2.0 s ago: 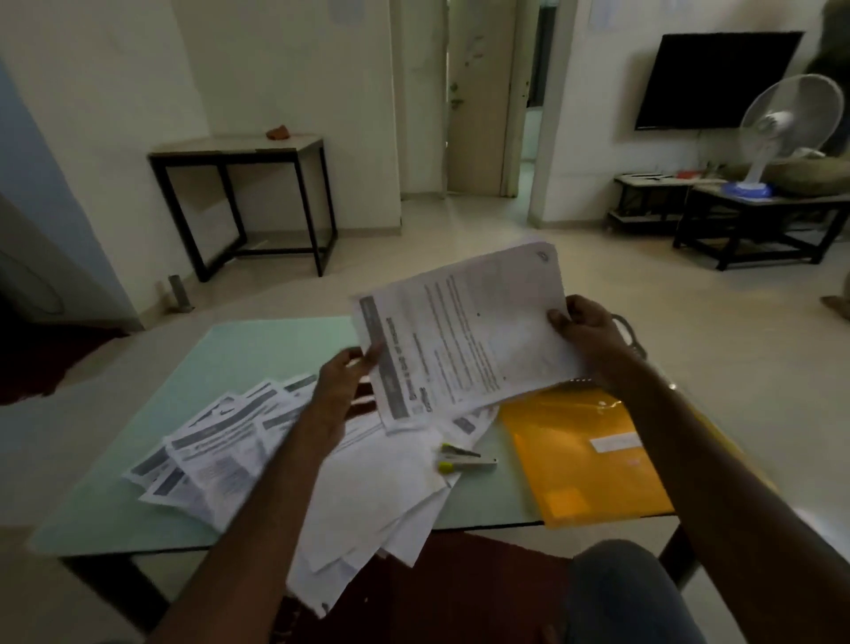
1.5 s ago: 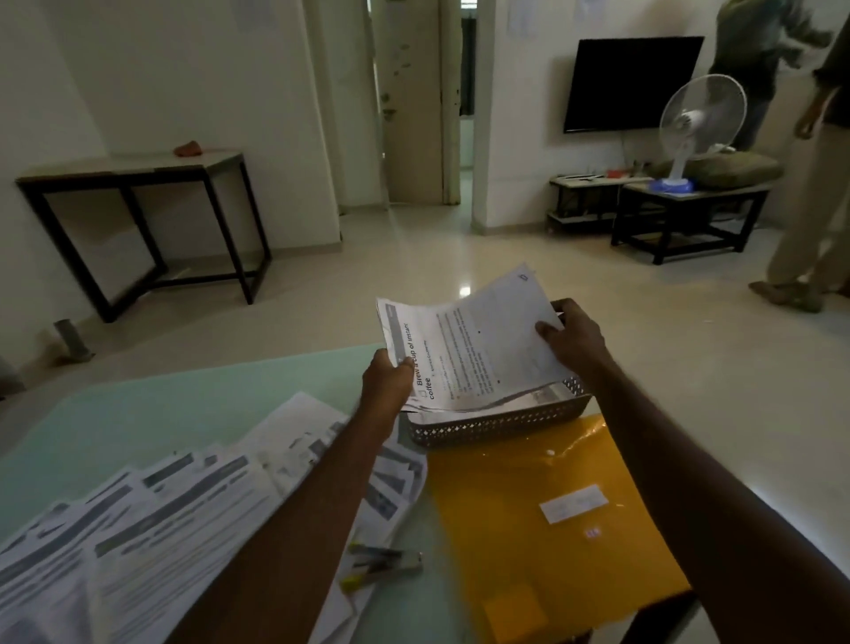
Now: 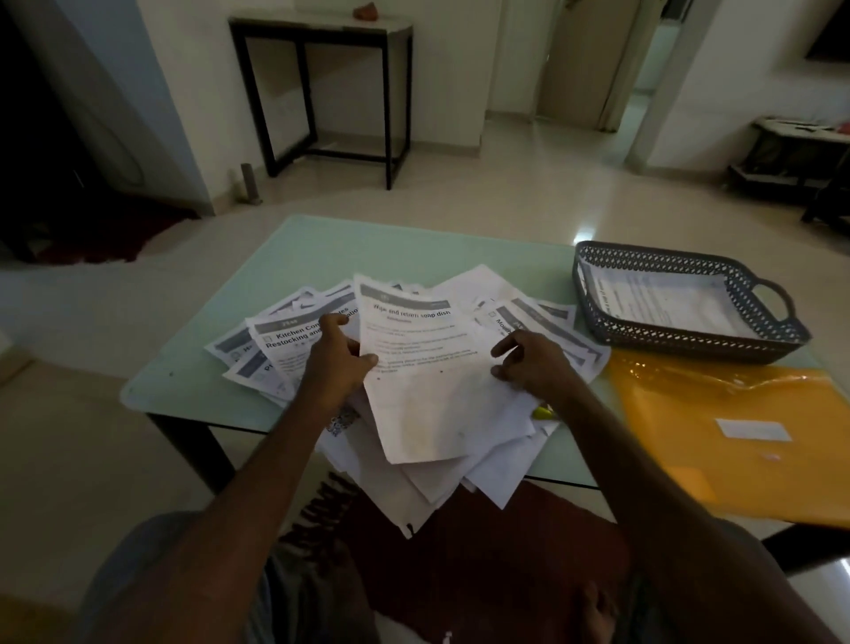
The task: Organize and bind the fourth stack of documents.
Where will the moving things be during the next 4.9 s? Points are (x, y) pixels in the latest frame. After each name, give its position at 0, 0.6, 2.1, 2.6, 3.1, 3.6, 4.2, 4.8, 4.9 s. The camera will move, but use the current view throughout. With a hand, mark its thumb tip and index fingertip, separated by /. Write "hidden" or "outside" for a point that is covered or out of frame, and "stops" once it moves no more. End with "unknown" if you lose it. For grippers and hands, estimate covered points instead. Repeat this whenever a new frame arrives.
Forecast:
paper stack headed 'Wipe and return soap dish': (428, 372) (396, 319) (373, 311) (382, 328) (383, 334) (411, 337) (425, 345) (362, 307) (363, 309)
left hand: (373, 361)/(347, 325) (334, 317)/(335, 305) (307, 302)/(307, 292) (318, 310)/(316, 299) (320, 312)/(317, 301) (348, 312)/(351, 299) (367, 327)/(365, 313) (303, 309)/(295, 296) (303, 309)/(296, 297)
right hand: (494, 371)/(500, 356) (484, 376)/(492, 358) (476, 391)/(533, 354) (462, 389)/(484, 339) (496, 368)/(530, 327) (528, 312)/(526, 297) (516, 299)/(508, 302) (474, 387)/(481, 370) (495, 349)/(497, 351)

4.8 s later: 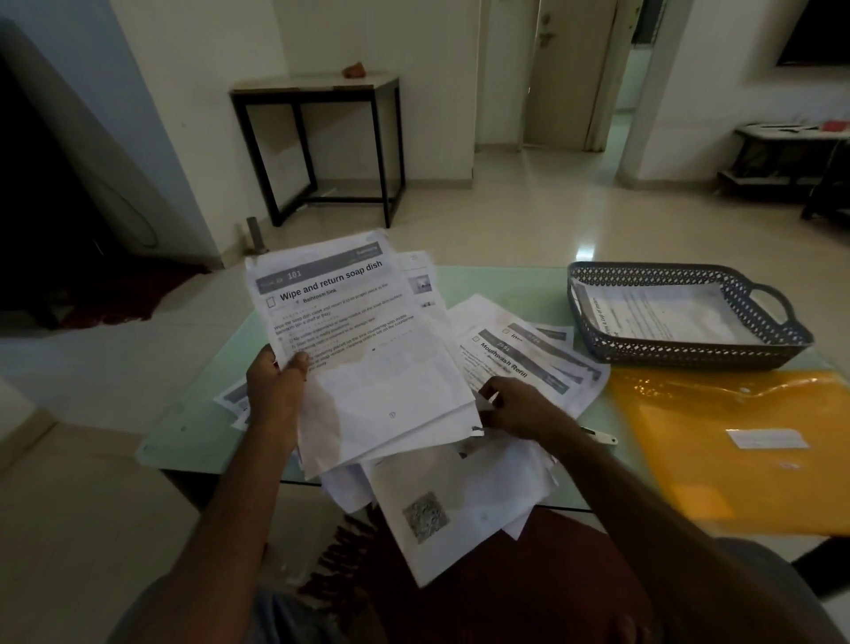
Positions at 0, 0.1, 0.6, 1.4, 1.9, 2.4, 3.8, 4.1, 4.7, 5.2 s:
paper stack headed 'Wipe and return soap dish': (361, 348) (363, 350) (371, 336) (345, 346) (341, 340) (362, 347) (345, 342) (368, 364) (355, 346) (386, 345)
left hand: (304, 356)/(297, 343) (305, 355)/(298, 344) (312, 345)/(307, 333) (286, 345)/(280, 330) (282, 346)/(276, 328) (303, 347)/(300, 330) (281, 341)/(276, 323) (307, 350)/(303, 333) (296, 341)/(292, 322) (321, 339)/(318, 320)
right hand: (477, 418)/(483, 400) (493, 379)/(496, 380) (515, 331)/(505, 326) (481, 414)/(506, 377) (480, 406)/(524, 368) (505, 346)/(506, 345) (495, 400)/(548, 361) (504, 406)/(542, 378) (525, 327)/(528, 322) (468, 336)/(466, 337)

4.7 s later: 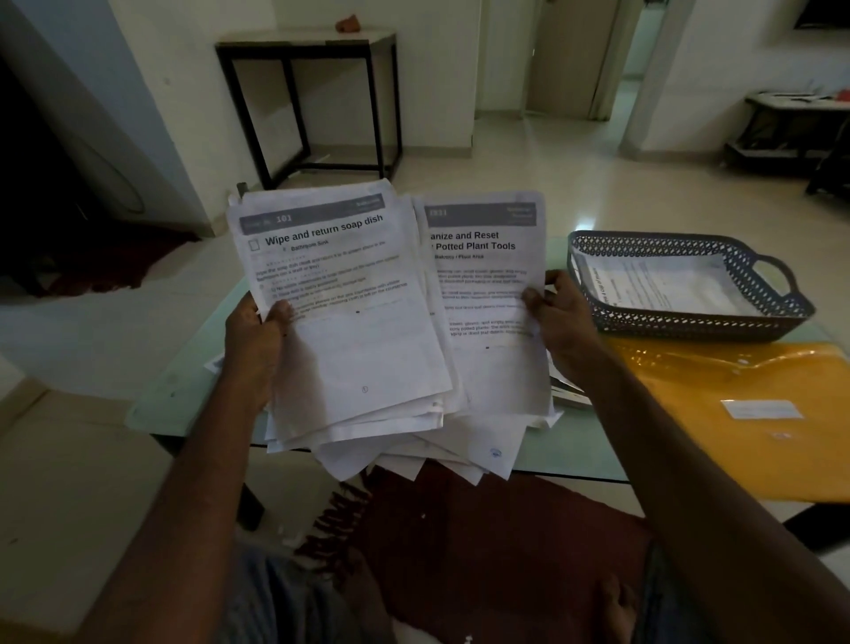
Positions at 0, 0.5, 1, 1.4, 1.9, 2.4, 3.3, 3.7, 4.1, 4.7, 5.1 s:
paper stack headed 'Wipe and return soap dish': (348, 312) (380, 311) (321, 295) (325, 297) (337, 302) (368, 319) (329, 303) (351, 316) (342, 315) (343, 301) (378, 323)
left hand: (287, 305)/(282, 286) (313, 304)/(309, 284) (264, 302)/(254, 281) (265, 301)/(254, 279) (278, 305)/(271, 284) (304, 311)/(297, 293) (269, 308)/(259, 288) (289, 312)/(283, 291) (283, 308)/(276, 290) (285, 302)/(274, 282) (312, 307)/(307, 287)
right hand: (524, 295)/(527, 289) (465, 302)/(463, 304) (499, 373)/(533, 348) (498, 335)/(498, 304) (501, 330)/(519, 302) (493, 319)/(491, 304) (464, 391)/(452, 352) (487, 383)/(527, 343) (523, 322)/(520, 308) (520, 306)/(515, 288) (446, 324)/(436, 300)

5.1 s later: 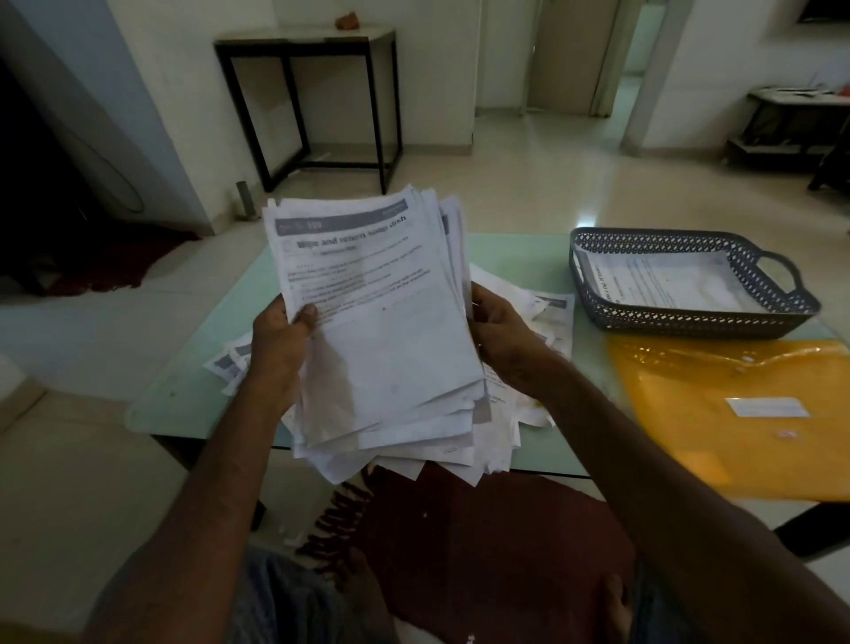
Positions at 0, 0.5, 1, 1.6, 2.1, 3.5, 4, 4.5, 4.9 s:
paper stack headed 'Wipe and return soap dish': (379, 321) (292, 287) (284, 287) (326, 295) (373, 315) (425, 288) (428, 338) (412, 227) (432, 259)
left hand: (312, 306)/(306, 286) (235, 301)/(226, 281) (233, 312)/(222, 292) (266, 309)/(254, 288) (310, 306)/(306, 288) (382, 301)/(371, 307) (392, 291)/(380, 297) (375, 264)/(373, 270) (377, 271)/(374, 271)
right hand: (448, 322)/(438, 299) (444, 386)/(439, 358) (425, 396)/(436, 373) (445, 398)/(469, 342) (476, 289)/(453, 308) (463, 302)/(478, 267) (384, 258)/(383, 246) (479, 233)/(484, 216) (474, 288)/(474, 279)

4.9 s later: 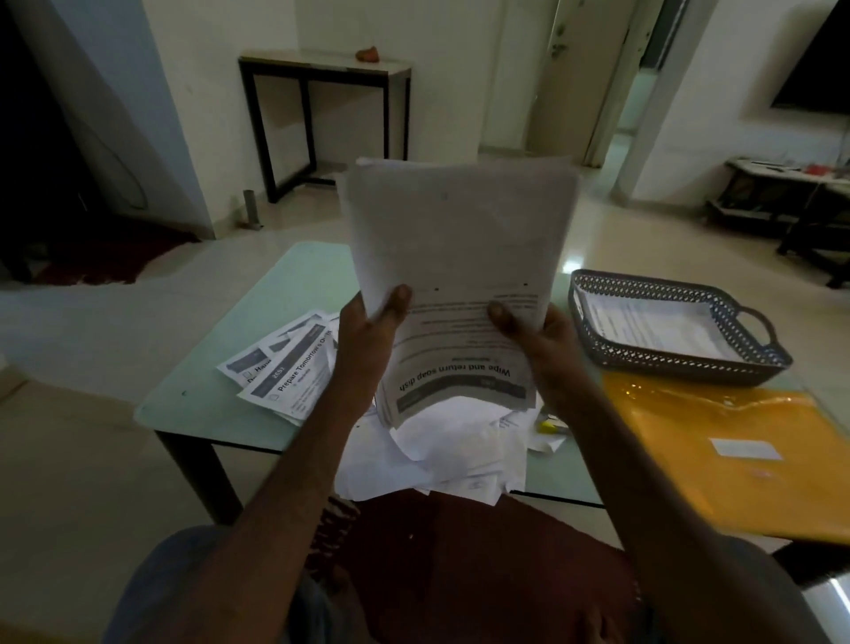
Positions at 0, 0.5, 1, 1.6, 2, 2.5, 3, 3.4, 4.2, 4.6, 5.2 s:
paper stack headed 'Wipe and return soap dish': (458, 285) (453, 318) (459, 325) (476, 310) (467, 324) (456, 327) (448, 308) (444, 307) (432, 295) (433, 296) (441, 316)
yellow and silver stapler: (552, 425) (552, 425) (552, 425) (552, 425) (552, 425) (552, 425) (574, 424) (571, 387) (543, 394) (531, 385) (562, 423)
left hand: (408, 292)/(405, 292) (436, 350)/(420, 339) (435, 357)/(414, 340) (445, 350)/(428, 335) (441, 358)/(422, 346) (443, 376)/(421, 358) (429, 351)/(409, 337) (424, 348)/(403, 341) (417, 342)/(400, 328) (417, 344)/(401, 326) (420, 350)/(405, 331)
right hand: (495, 315)/(493, 307) (478, 369)/(482, 365) (476, 382)/(481, 375) (521, 329)/(516, 326) (504, 346)/(506, 338) (478, 389)/(492, 378) (548, 431)/(557, 397) (541, 396)/(560, 384) (508, 380)/(501, 382) (515, 366)/(505, 383) (534, 374)/(543, 353)

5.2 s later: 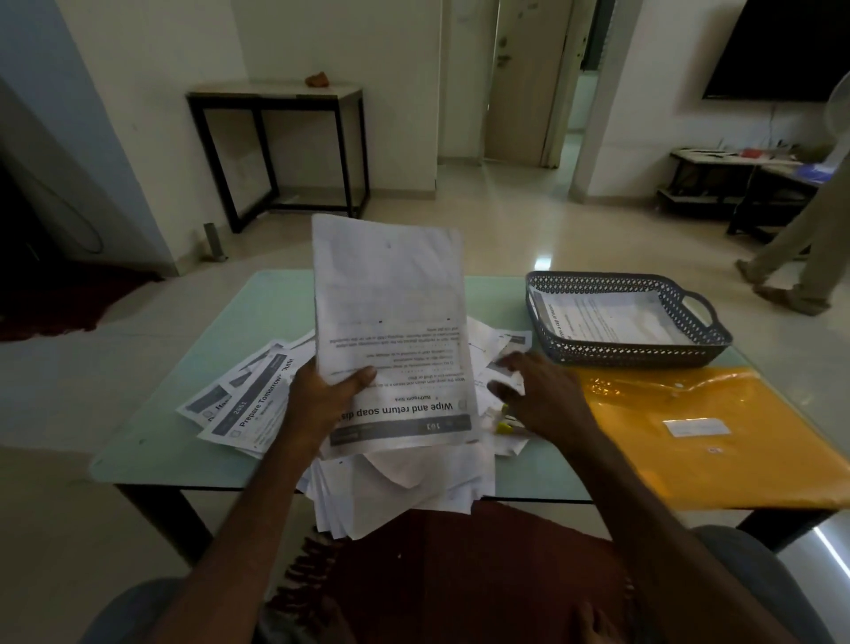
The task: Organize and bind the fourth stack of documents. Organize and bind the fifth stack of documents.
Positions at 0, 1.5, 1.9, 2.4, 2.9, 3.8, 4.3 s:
paper stack headed 'Wipe and return soap dish': (394, 336) (624, 308) (616, 320) stops
paper stack headed 'Kitchen Consumables': (318, 381) (318, 381) (318, 381) (382, 405) (412, 367) (339, 352) (365, 359)
left hand: (375, 372)/(359, 354) (573, 286)/(551, 283) (522, 284)/(519, 287) (322, 415)/(307, 416) (345, 389)/(313, 382) (291, 359)/(286, 348) (321, 357)/(315, 350)
right hand: (489, 382)/(498, 361) (682, 294)/(703, 279) (603, 320)/(603, 317) (435, 392)/(459, 369) (463, 371)/(466, 365) (430, 428)/(450, 402) (439, 362)/(440, 364)

